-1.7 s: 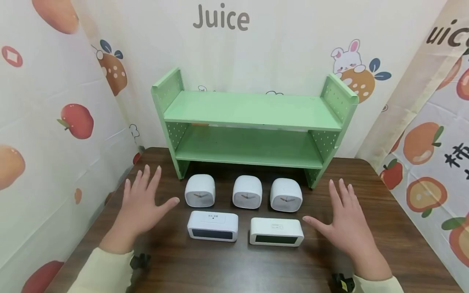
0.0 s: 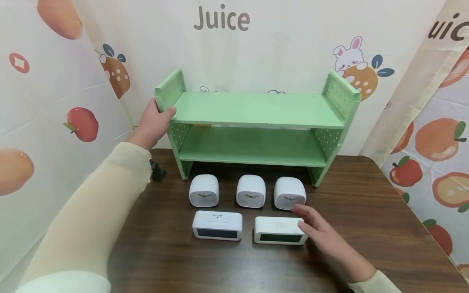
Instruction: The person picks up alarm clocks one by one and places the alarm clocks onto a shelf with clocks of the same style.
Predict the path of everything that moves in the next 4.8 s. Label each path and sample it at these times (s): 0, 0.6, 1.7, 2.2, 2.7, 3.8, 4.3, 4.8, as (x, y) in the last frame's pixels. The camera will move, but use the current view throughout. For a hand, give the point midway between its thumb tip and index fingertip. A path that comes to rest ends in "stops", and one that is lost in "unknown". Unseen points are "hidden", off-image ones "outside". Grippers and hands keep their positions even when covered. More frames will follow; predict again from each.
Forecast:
cream-white rectangular digital clock: (281, 230) (281, 230) (281, 229) (281, 229) (281, 226) (273, 188) (271, 158) (255, 130)
right hand: (297, 215) (291, 219) (289, 225) (290, 224) (291, 222) (284, 181) (282, 149) (266, 118)

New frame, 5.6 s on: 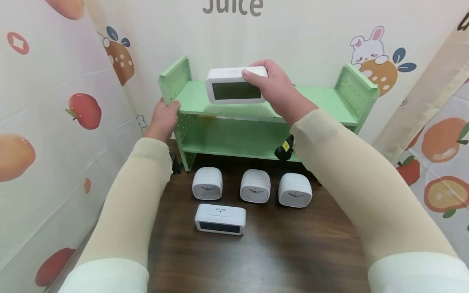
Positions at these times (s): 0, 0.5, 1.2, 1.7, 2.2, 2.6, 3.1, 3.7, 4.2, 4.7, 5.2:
cream-white rectangular digital clock: (236, 85) (234, 69) (230, 85) (230, 86) (222, 86) stops
right hand: (245, 70) (241, 53) (237, 70) (237, 72) (228, 72) (228, 72) (240, 65) (268, 64) (261, 100) (250, 144) (231, 177)

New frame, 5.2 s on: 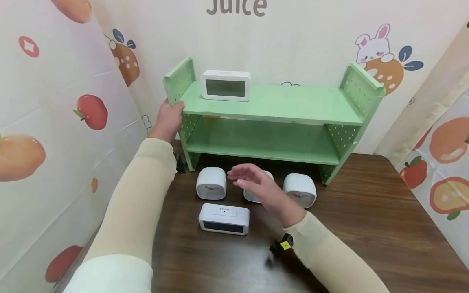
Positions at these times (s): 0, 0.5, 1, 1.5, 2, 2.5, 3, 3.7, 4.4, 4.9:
right hand: (235, 177) (234, 193) (234, 201) (236, 207) (234, 209) (232, 212) (231, 217) stops

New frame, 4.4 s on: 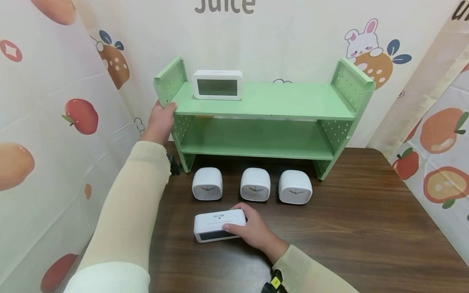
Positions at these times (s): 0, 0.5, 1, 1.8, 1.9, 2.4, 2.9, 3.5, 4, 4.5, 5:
white digital clock with dark screen: (220, 225) (220, 223) (225, 218) (247, 197) (251, 193) (269, 179) (278, 169) (302, 130) (307, 98) (300, 86) (304, 83)
right hand: (226, 220) (227, 219) (232, 212) (256, 190) (261, 186) (277, 173) (287, 162) (314, 119) (317, 84) (309, 71) (312, 69)

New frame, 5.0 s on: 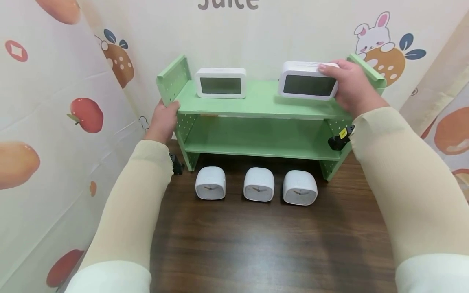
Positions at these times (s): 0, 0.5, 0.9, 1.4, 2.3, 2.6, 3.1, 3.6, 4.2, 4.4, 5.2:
right hand: (318, 66) (308, 72) (307, 72) (309, 70) (338, 63) (345, 99) (326, 145) (319, 167) (303, 184) stops

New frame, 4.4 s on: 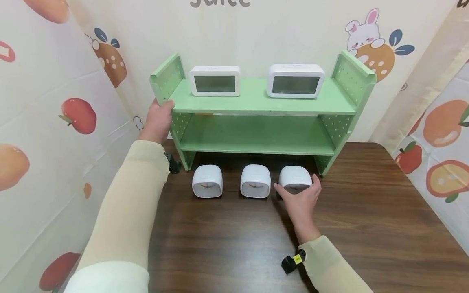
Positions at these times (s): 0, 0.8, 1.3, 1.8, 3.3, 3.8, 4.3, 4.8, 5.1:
white rounded-square analog clock: (295, 182) (296, 181) (306, 169) (308, 145) (300, 133) stops
right hand: (296, 180) (296, 180) (306, 166) (310, 142) (303, 125) (343, 111) (357, 88) (347, 91) (349, 90)

